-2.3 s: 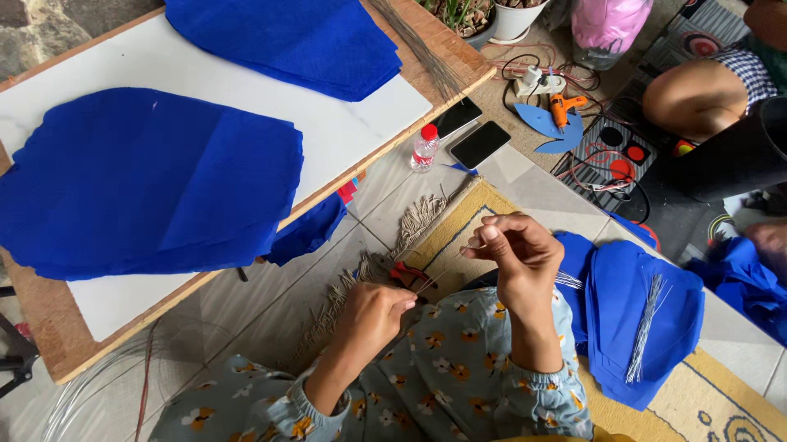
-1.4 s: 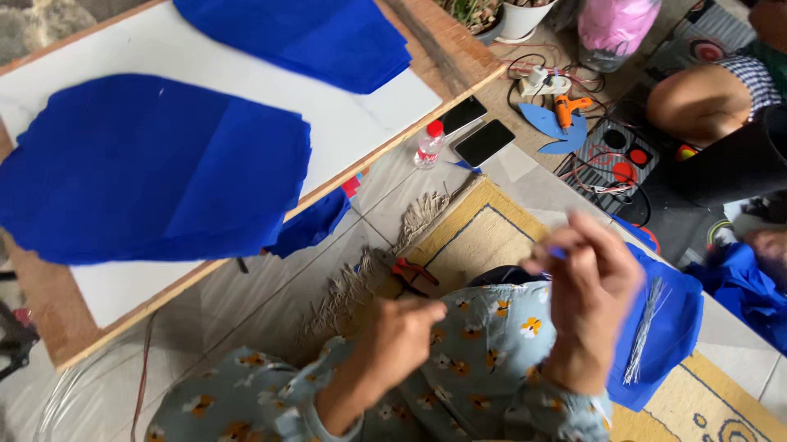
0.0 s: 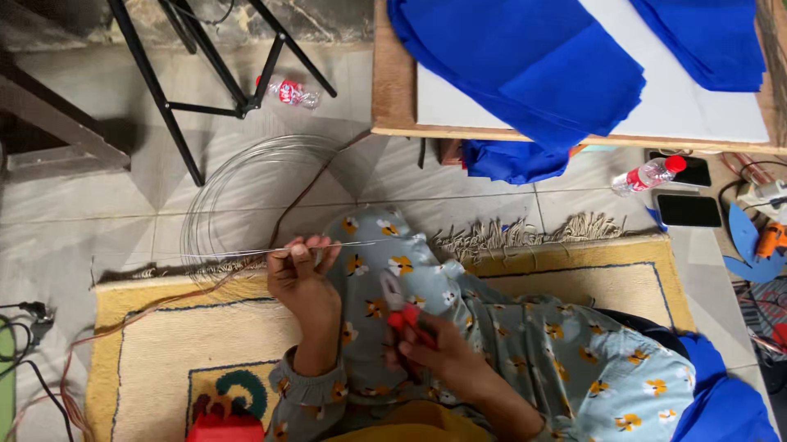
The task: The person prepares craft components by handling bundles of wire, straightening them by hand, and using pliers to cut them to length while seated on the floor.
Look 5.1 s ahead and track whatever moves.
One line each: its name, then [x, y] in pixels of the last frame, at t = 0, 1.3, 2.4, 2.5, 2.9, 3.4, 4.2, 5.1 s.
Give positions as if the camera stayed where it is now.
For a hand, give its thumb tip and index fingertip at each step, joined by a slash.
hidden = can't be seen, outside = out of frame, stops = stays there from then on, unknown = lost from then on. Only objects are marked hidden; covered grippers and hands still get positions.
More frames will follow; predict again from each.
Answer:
red-handled pliers: [402, 317] [405, 287] [494, 283] [469, 285] [425, 280] [424, 280] [424, 280] [436, 275]
thin straight wire strands: [314, 248] [317, 254] [389, 242] [368, 248] [339, 257] [338, 259] stops
left hand: [296, 247]/[300, 246] [305, 258]/[313, 253] [387, 244]/[390, 234] [362, 250]/[369, 243] [332, 260]/[337, 252] [334, 261]/[336, 254] [336, 260]/[339, 255] [341, 262]/[345, 256]
right hand: [401, 344]/[393, 325] [410, 319]/[392, 291] [472, 321]/[477, 314] [453, 320]/[453, 307] [424, 314]/[410, 285] [422, 309]/[420, 309] [420, 306]/[423, 309] [419, 293]/[406, 301]

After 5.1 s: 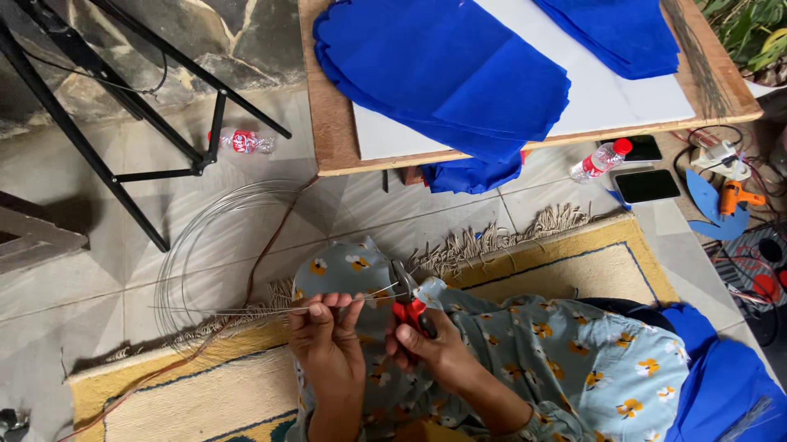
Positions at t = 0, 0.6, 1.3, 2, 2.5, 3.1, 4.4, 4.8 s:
red-handled pliers: [408, 307] [413, 320] [422, 320] [425, 334] [437, 335] [432, 348] [462, 331] [542, 276]
thin straight wire strands: [320, 306] [321, 303] [338, 317] [341, 319] [361, 321] [346, 343] [325, 327] [358, 294]
left hand: [317, 308]/[320, 299] [318, 302]/[322, 297] [339, 318]/[337, 313] [343, 316]/[344, 312] [355, 318]/[352, 313] [337, 358]/[356, 333] [239, 350]/[284, 330] [357, 281]/[358, 283]
right hand: [398, 325]/[389, 334] [401, 337]/[405, 350] [418, 338]/[416, 347] [430, 348]/[421, 360] [444, 353]/[432, 363] [447, 361]/[437, 388] [480, 343]/[464, 365] [537, 305]/[494, 274]

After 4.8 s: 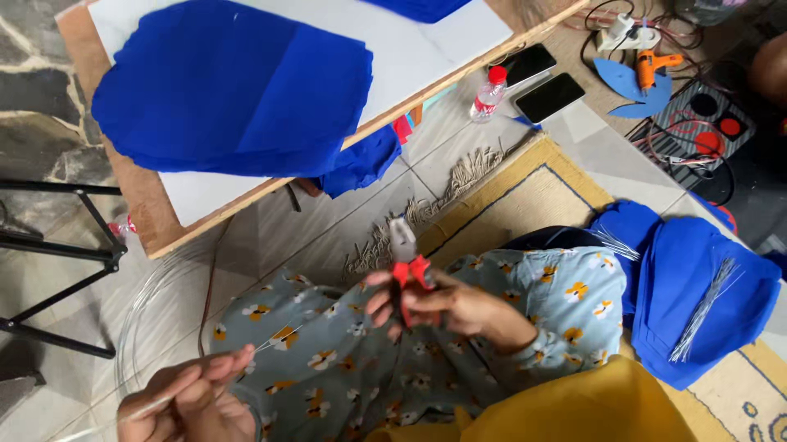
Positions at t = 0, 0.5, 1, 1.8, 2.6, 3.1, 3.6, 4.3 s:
red-handled pliers: [408, 269] [434, 226] [445, 235] stops
thin straight wire strands: [191, 387] [333, 177] [412, 192] [440, 172] [431, 208] [425, 179] [418, 176] [496, 161]
single thin wire piece: hidden hidden hidden hidden [497, 150] outside outside hidden
left hand: [181, 376]/[191, 373] [375, 199]/[381, 193] [428, 216]/[435, 218] [448, 220]/[452, 221] [428, 207]/[433, 206] [428, 197]/[432, 203] [423, 188]/[429, 193] [473, 237]/[475, 237]
right hand: [406, 304]/[367, 284] [430, 244]/[444, 226] [451, 191]/[446, 181] [440, 178]/[440, 182] [491, 155]/[488, 156] outside outside [502, 148]/[486, 146]

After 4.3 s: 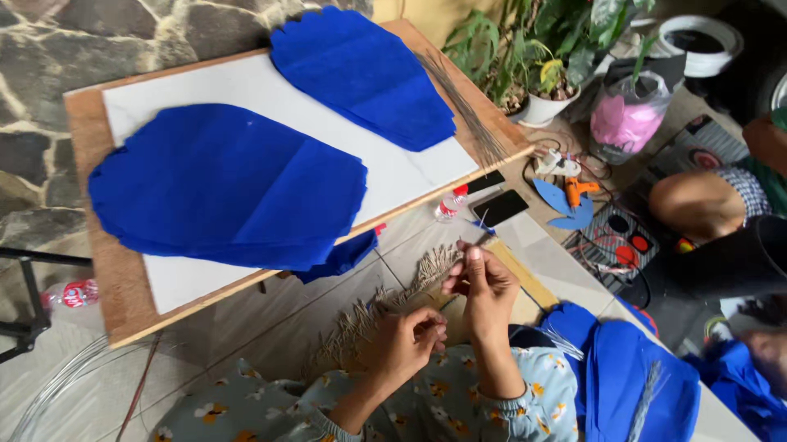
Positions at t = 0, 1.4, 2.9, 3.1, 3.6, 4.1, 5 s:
thin straight wire strands: [465, 260] [504, 247] [521, 252] [536, 246] [531, 248] [507, 247] [384, 274]
left hand: [444, 328]/[445, 328] [465, 346]/[479, 314] [443, 354]/[445, 347] [340, 313]/[336, 324] [321, 306]/[317, 302] [332, 308]/[331, 305] [379, 265]/[381, 258]
right hand: [472, 251]/[457, 247] [507, 245]/[495, 240] [524, 244]/[516, 250] [545, 243]/[533, 238] [536, 248]/[535, 234] [510, 253]/[504, 242] [383, 281]/[384, 275]

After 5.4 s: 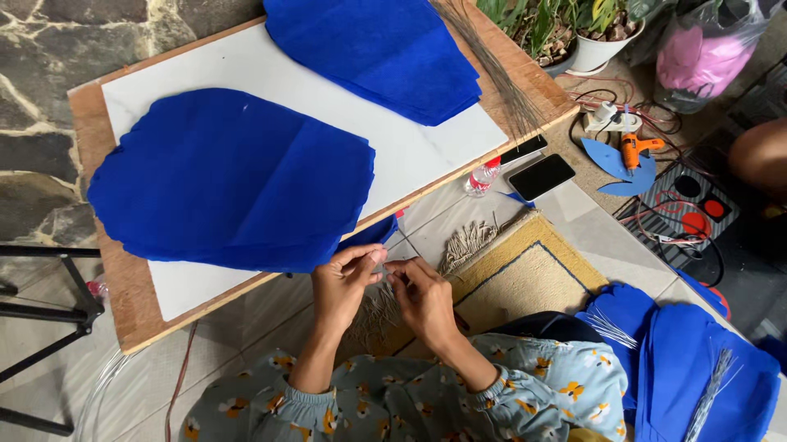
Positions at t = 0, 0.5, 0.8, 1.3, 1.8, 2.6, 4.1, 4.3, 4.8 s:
left hand: [379, 255]/[381, 246] [382, 255]/[381, 249] [381, 254]/[385, 249] [380, 255]/[381, 259] [372, 263]/[370, 268] [385, 258]/[385, 252] stops
right hand: [389, 276]/[385, 270] [383, 275]/[376, 270] [378, 267]/[376, 274] [377, 274]/[375, 281] [376, 279]/[374, 286] [382, 272]/[380, 279] [375, 269]/[374, 269] stops

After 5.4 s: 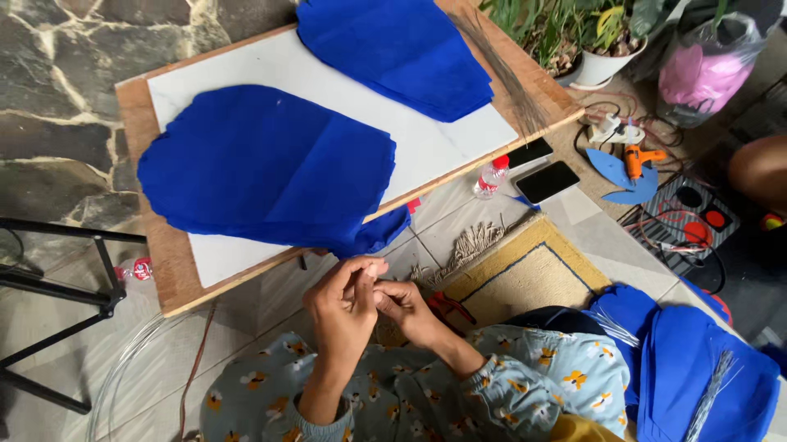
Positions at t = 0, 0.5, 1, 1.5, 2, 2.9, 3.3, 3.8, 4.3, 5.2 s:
thin straight wire strands: [374, 282] [315, 350] [279, 294] [287, 301] [283, 305] [348, 266] [398, 274] [324, 268] [310, 257] [365, 246]
coil of silver wire: [150, 374] [120, 371] [131, 385] [137, 385] [136, 387] [178, 358] [198, 350] [182, 361] [196, 356] [208, 351]
left hand: [368, 269]/[382, 263] [254, 357]/[243, 347] [232, 269]/[238, 266] [236, 260]/[245, 261] [217, 268]/[223, 266] [338, 264]/[350, 263] [406, 282]/[412, 281] [330, 273]/[328, 274] [326, 272]/[326, 275] [393, 279]/[395, 273]
right hand: [370, 298]/[354, 303] [349, 364]/[327, 346] [314, 313]/[295, 296] [324, 326]/[312, 314] [331, 338]/[320, 328] [389, 313]/[384, 313] [413, 301]/[407, 305] [391, 318]/[392, 306] [374, 327]/[367, 316] [404, 303]/[396, 296]

